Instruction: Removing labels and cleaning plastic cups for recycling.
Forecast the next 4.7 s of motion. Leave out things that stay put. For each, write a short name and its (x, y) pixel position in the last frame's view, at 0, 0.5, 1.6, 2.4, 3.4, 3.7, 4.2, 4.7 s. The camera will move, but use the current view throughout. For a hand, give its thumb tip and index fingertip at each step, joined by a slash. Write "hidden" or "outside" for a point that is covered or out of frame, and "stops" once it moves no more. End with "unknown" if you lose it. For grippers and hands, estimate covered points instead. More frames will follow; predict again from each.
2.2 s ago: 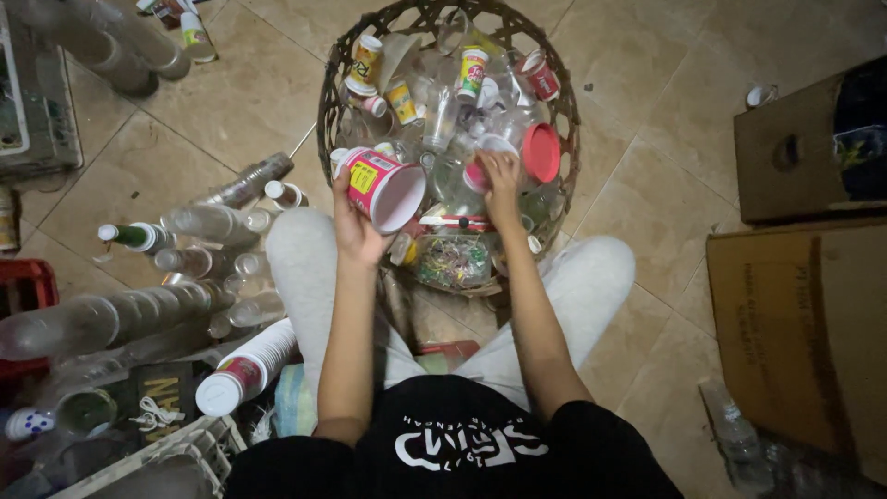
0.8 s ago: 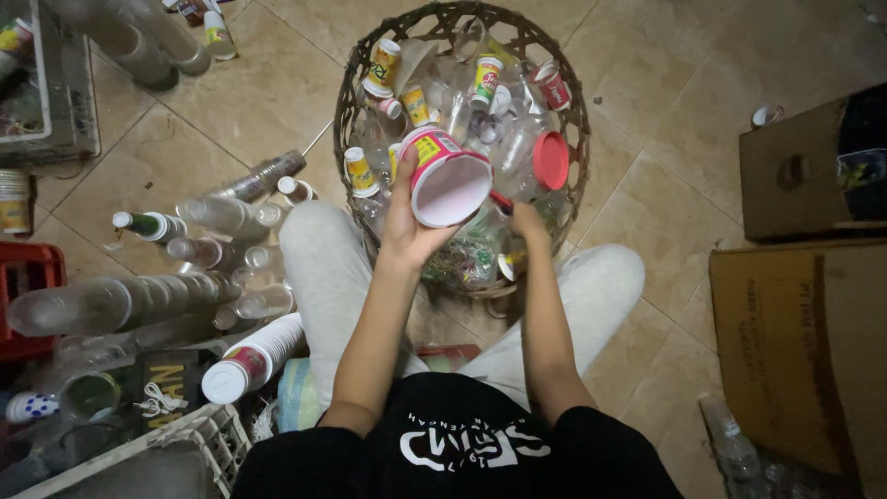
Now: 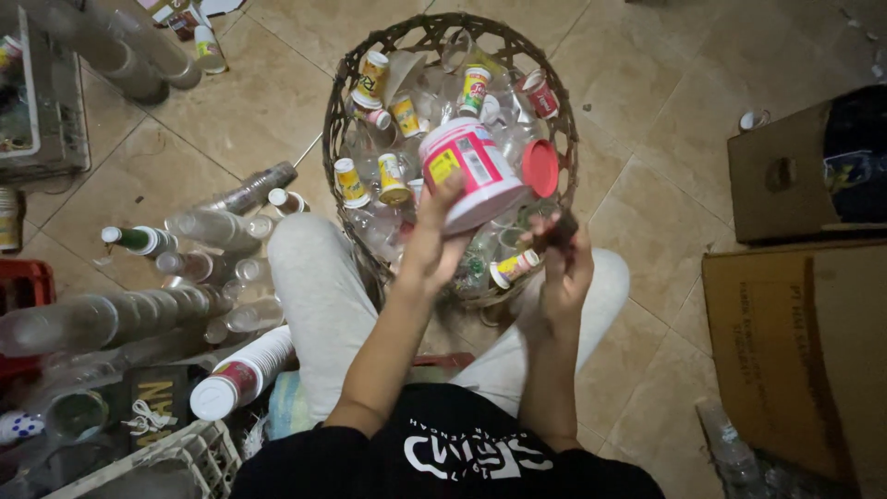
large pink and white plastic tub: (471, 173) (457, 204) (460, 242) (459, 252) (462, 217) (454, 219) (445, 231) (450, 235)
red utility knife: (554, 233) (528, 275) (521, 276) (531, 276) (520, 285) (517, 286) (517, 283) (506, 276)
left hand: (461, 177)/(466, 162) (491, 217)/(383, 171) (503, 217)/(405, 208) (505, 269)/(432, 244) (473, 249)/(394, 169) (471, 240)/(395, 182) (490, 229)/(400, 189) (495, 238)/(414, 201)
right hand: (552, 246)/(556, 211) (502, 295)/(508, 277) (511, 299)/(504, 277) (523, 298)/(516, 279) (513, 298)/(519, 279) (497, 304)/(492, 289) (498, 298)/(491, 281) (500, 291)/(510, 247)

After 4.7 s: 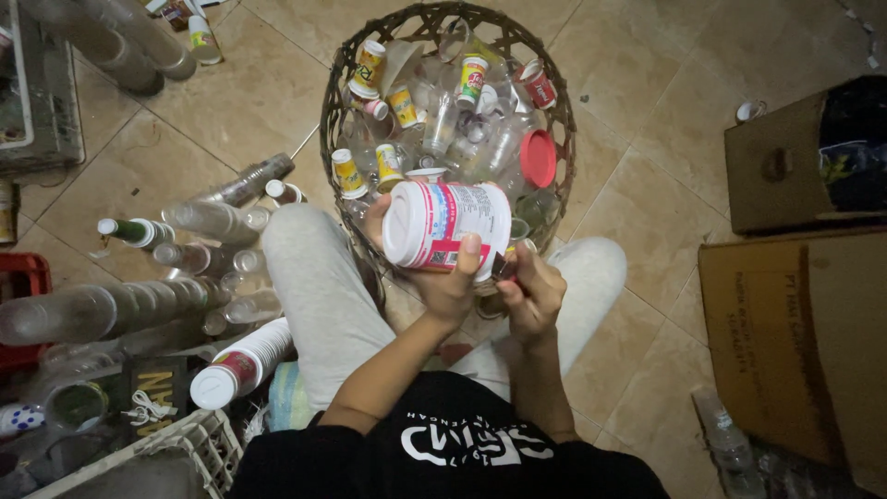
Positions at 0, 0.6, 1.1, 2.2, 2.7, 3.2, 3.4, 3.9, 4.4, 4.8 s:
large pink and white plastic tub: (448, 227) (444, 222) (459, 239) (456, 248) (446, 245) (436, 217) (433, 218) (456, 227) (444, 235) (436, 244)
red utility knife: (504, 268) (501, 267) (526, 259) (522, 258) (514, 275) (502, 275) (501, 275) (504, 285) stops
left hand: (493, 229)/(410, 193) (491, 218)/(427, 184) (478, 268)/(456, 219) (494, 278)/(417, 211) (480, 287)/(390, 197) (435, 250)/(390, 175) (424, 222)/(372, 187) (455, 228)/(450, 218) (474, 229)/(407, 187) (464, 257)/(375, 205)
right hand: (498, 283)/(508, 239) (503, 281)/(504, 240) (525, 276)/(528, 234) (520, 277)/(520, 233) (511, 290)/(510, 247) (494, 282)/(509, 247) (477, 289)/(478, 273) (474, 300)/(473, 292) (493, 300)/(490, 289) (496, 296)/(490, 282)

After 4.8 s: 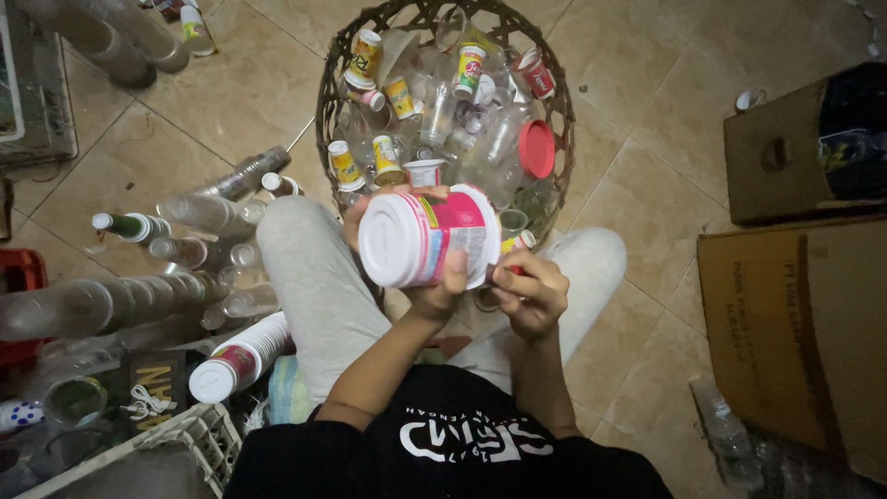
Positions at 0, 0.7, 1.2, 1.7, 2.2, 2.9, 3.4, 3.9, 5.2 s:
large pink and white plastic tub: (430, 238) (442, 243) (439, 252) (428, 251) (433, 258) (428, 256) (443, 268) (435, 231) (423, 238)
red utility knife: (504, 273) (515, 276) (509, 273) (503, 272) (499, 266) (500, 268) (512, 267) (503, 271) (489, 254)
left hand: (459, 250)/(367, 200) (466, 261)/(420, 204) (439, 297)/(391, 222) (446, 296)/(379, 209) (397, 227)/(434, 226) (419, 285)/(398, 220) (405, 267)/(424, 232) (460, 283)/(369, 170) (456, 263)/(438, 218)
right hand: (492, 289)/(486, 276) (508, 290)/(504, 282) (505, 278)/(501, 268) (500, 287)/(496, 276) (501, 276)/(492, 264) (503, 280)/(496, 268) (515, 272)/(507, 262) (499, 286)/(494, 273) (489, 267)/(485, 254)

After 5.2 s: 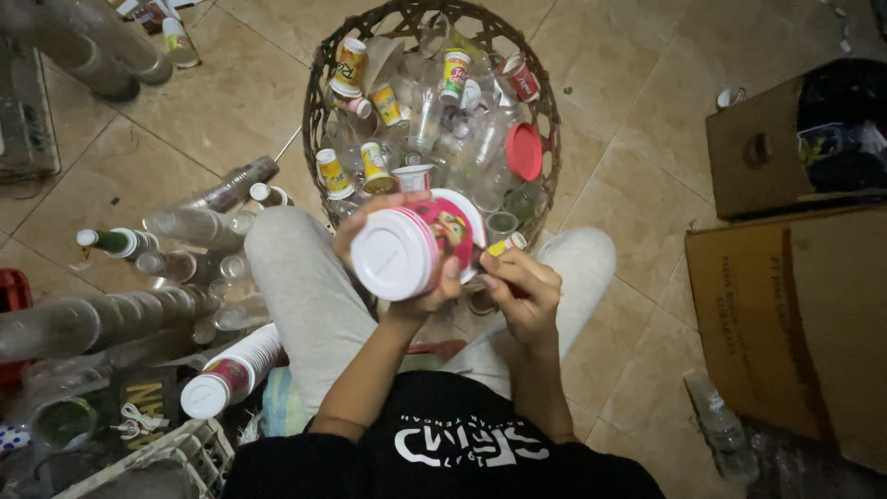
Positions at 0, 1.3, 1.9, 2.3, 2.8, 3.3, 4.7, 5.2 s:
large pink and white plastic tub: (416, 245) (440, 265) (445, 265) (428, 232) (453, 216) (471, 229) (513, 233) (541, 258)
red utility knife: (482, 259) (510, 275) (522, 273) (529, 271) (526, 262) (540, 263) (545, 248) (576, 276)
left hand: (450, 269)/(431, 225) (484, 292)/(393, 226) (463, 300)/(466, 280) (407, 231)/(421, 171) (455, 195)/(456, 181) (462, 218)/(466, 202) (434, 330)/(427, 319) (383, 256)/(385, 256)
right hand: (482, 272)/(478, 259) (509, 284)/(503, 275) (520, 283)/(513, 283) (530, 285)/(546, 246) (495, 250)/(538, 234) (502, 253)/(544, 232) (530, 242)/(556, 221) (561, 267)/(595, 251)

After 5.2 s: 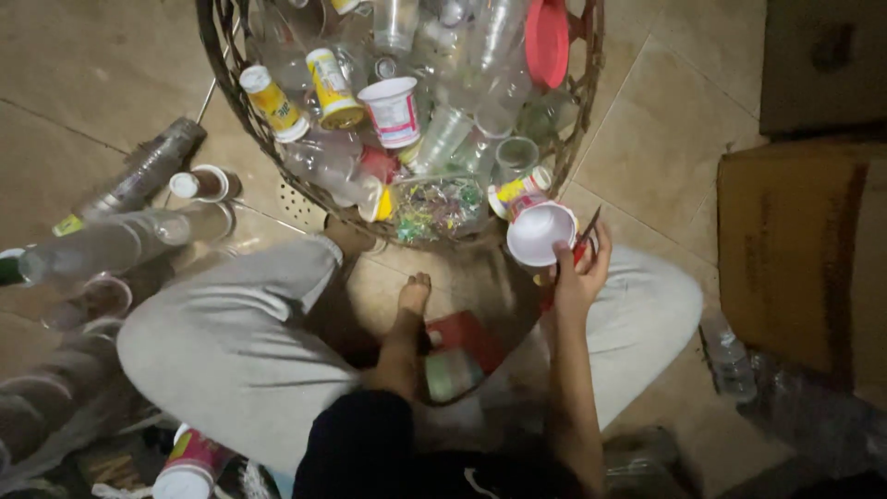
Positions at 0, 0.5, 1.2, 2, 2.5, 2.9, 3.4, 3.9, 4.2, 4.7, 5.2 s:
large pink and white plastic tub: (541, 231) (545, 200) (551, 173) (542, 167) (532, 167) (532, 140) (509, 173) (507, 178) (515, 167) (456, 174) (455, 188)
red utility knife: (578, 252) (581, 225) (576, 209) (567, 202) (562, 196) (553, 179) (536, 199) (536, 213) (556, 212) (527, 226) (512, 304)
left hand: (367, 213)/(369, 211) (443, 284)/(445, 275) (434, 199)/(431, 200) (435, 259)/(426, 254) (439, 251)/(436, 245) (436, 220)/(439, 217) (440, 242)/(431, 231) (434, 236)/(426, 233) (461, 237)/(456, 236) (398, 179)/(455, 139) (407, 198)/(456, 152)
right hand: (562, 243)/(600, 224) (562, 213)/(602, 195) (569, 193)/(614, 174) (562, 181)/(606, 160) (552, 181)/(594, 158) (553, 159)/(587, 156) (527, 185)/(563, 159) (532, 193)/(568, 167) (551, 189)/(593, 155) (488, 216)/(537, 177) (487, 303)/(486, 264)

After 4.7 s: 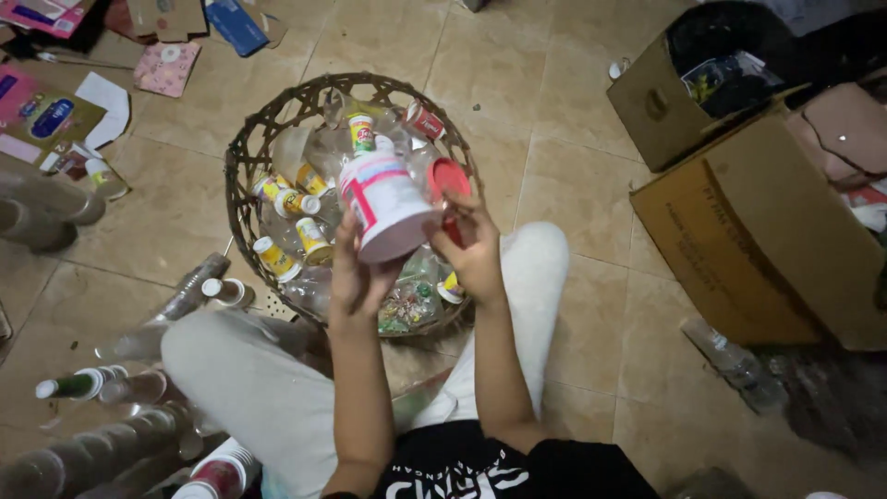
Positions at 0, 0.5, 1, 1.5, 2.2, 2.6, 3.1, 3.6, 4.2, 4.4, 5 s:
large pink and white plastic tub: (389, 207) (388, 212) (364, 251) (350, 272) (361, 291) (355, 293) (394, 272) (393, 271) (409, 263) (411, 265) (402, 267)
red utility knife: (452, 229) (457, 287) (468, 292) (438, 311) (444, 308) (434, 317) (436, 314) (434, 310) (440, 302) (437, 305) (426, 305)
left hand: (346, 213)/(387, 189) (354, 222)/(385, 192) (313, 247)/(362, 207) (364, 258)/(302, 254) (376, 265)/(322, 281) (366, 276)/(305, 295) (415, 280)/(398, 281) (408, 266)/(394, 273) (429, 272)/(407, 276) (432, 271)/(406, 276) (425, 272)/(397, 276)
right hand: (422, 230)/(444, 193) (439, 291)/(430, 263) (447, 292)/(444, 266) (420, 329)/(417, 317) (422, 328)/(420, 318) (417, 337)/(414, 324) (415, 340)/(411, 328) (414, 330)/(410, 321) (426, 316)/(424, 305) (427, 312)/(425, 303) (421, 303)/(418, 294)

